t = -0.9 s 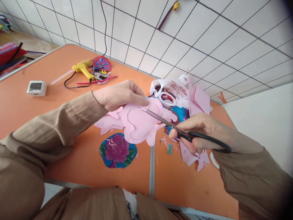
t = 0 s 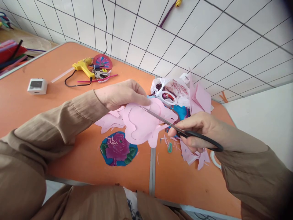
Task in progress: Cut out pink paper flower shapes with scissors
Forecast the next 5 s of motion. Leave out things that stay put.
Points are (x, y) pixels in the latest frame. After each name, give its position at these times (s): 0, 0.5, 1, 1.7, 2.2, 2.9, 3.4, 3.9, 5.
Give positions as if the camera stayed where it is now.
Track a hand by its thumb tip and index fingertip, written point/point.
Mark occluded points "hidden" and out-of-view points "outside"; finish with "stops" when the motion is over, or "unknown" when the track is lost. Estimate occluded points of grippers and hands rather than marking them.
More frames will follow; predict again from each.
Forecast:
black-handled scissors: (174, 127) (174, 127) (174, 127) (175, 126) (187, 118) (200, 97) (186, 102) (186, 105) (195, 108)
layered pink paper cutout with wavy inner cut: (143, 122) (142, 123) (143, 122) (143, 121) (148, 117) (156, 123) (158, 133) (159, 129) (164, 128)
left hand: (149, 104)/(141, 109) (148, 105)/(145, 110) (149, 104)/(142, 109) (149, 104)/(144, 109) (150, 99)/(144, 105) (161, 109)/(147, 117) (161, 120)/(147, 126) (162, 120)/(148, 126) (164, 119)/(159, 126)
right hand: (178, 144)/(167, 138) (177, 144)/(168, 139) (177, 143)/(168, 138) (178, 142)/(169, 137) (180, 141)/(174, 129) (181, 110)/(183, 102) (169, 124)/(172, 108) (168, 121)/(173, 110) (175, 126)/(181, 112)

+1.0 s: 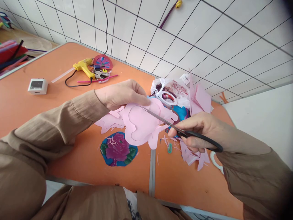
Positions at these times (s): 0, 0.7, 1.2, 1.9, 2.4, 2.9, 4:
black-handled scissors: (174, 127) (175, 127) (187, 118) (200, 97) (186, 103) (186, 106) (195, 109)
layered pink paper cutout with wavy inner cut: (143, 123) (143, 122) (148, 118) (156, 123) (158, 133) (159, 130) (164, 129)
left hand: (149, 104)/(142, 109) (149, 105)/(144, 109) (150, 100)/(144, 106) (161, 110)/(147, 118) (161, 121)/(147, 126) (162, 121)/(148, 127) (164, 120)/(159, 126)
right hand: (177, 143)/(168, 138) (178, 143)/(169, 138) (180, 142)/(174, 130) (181, 111)/(183, 102) (169, 124)/(172, 109) (168, 122)/(173, 110) (175, 126)/(181, 113)

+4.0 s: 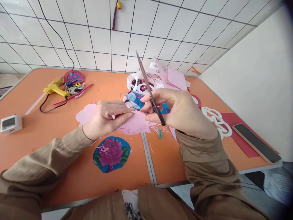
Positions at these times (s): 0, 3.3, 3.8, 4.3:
black-handled scissors: (151, 97) hidden (154, 119) (152, 117)
layered pink paper cutout with wavy inner cut: (136, 122) (133, 102) stops
left hand: (133, 115)/(133, 121) (123, 94)/(119, 106) stops

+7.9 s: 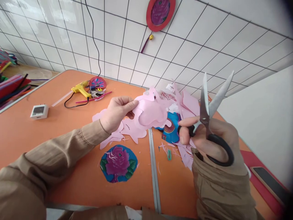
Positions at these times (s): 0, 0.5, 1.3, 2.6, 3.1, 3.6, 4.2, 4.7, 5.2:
black-handled scissors: (205, 119) (192, 107) (190, 106) hidden (173, 135) (170, 138) (166, 139) (167, 137) (166, 136)
layered pink paper cutout with wavy inner cut: (151, 110) (157, 119) (162, 128) (154, 115) (154, 113) (158, 123) (156, 125) (158, 124) (159, 125)
left hand: (140, 102)/(135, 110) (145, 109)/(139, 117) (150, 122)/(145, 127) (142, 108)/(139, 115) (144, 109)/(141, 116) (148, 116)/(142, 124) (156, 124)/(147, 128) (147, 121)/(147, 123) (150, 129)/(152, 124)
right hand: (184, 137)/(176, 126) (174, 120)/(179, 110) (174, 120)/(176, 110) unknown

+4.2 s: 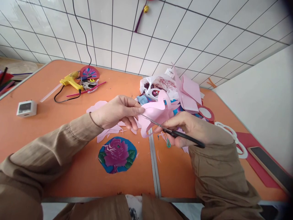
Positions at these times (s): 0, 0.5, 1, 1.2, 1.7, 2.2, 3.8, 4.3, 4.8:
black-handled scissors: (164, 128) (166, 125) (165, 124) (163, 123) (163, 124) (161, 124) (160, 124) (165, 123) (217, 93)
layered pink paper cutout with wavy inner cut: (153, 114) (155, 113) (156, 113) (156, 113) (154, 113) (154, 112) (149, 111) (150, 105) (145, 108)
left hand: (152, 113)/(143, 118) (142, 110)/(143, 112) (147, 119)/(148, 113) (145, 116)/(147, 104) (144, 116)/(144, 96) (146, 118)/(145, 99) (142, 115)/(143, 98) (139, 109)/(141, 94) (135, 108)/(139, 101)
right hand: (168, 144)/(153, 135) (167, 142)/(153, 132) (167, 142)/(154, 132) (168, 143)/(154, 133) (165, 140)/(154, 133) (163, 143)/(153, 133) (160, 145)/(150, 133) (164, 142)/(150, 116) (185, 105)/(188, 95)

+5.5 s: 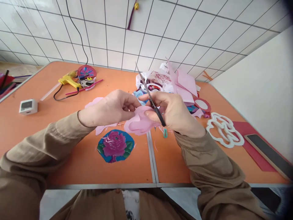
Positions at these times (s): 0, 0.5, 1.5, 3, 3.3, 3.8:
black-handled scissors: (152, 100) (166, 84) (160, 90) (154, 94) (153, 95) (158, 92)
layered pink paper cutout with wavy inner cut: (142, 120) (142, 113) (139, 121) (140, 123) (141, 125) (141, 123)
left hand: (135, 116)/(139, 116) (138, 102)/(128, 109) (137, 109)/(130, 115) (146, 117)/(138, 119) (144, 112)/(132, 118) (144, 112)/(135, 120)
right hand: (144, 113)/(138, 103) (152, 99)/(151, 87) (148, 110)/(144, 95) (144, 111)/(143, 102) (145, 111)/(141, 101) (146, 110)/(143, 98)

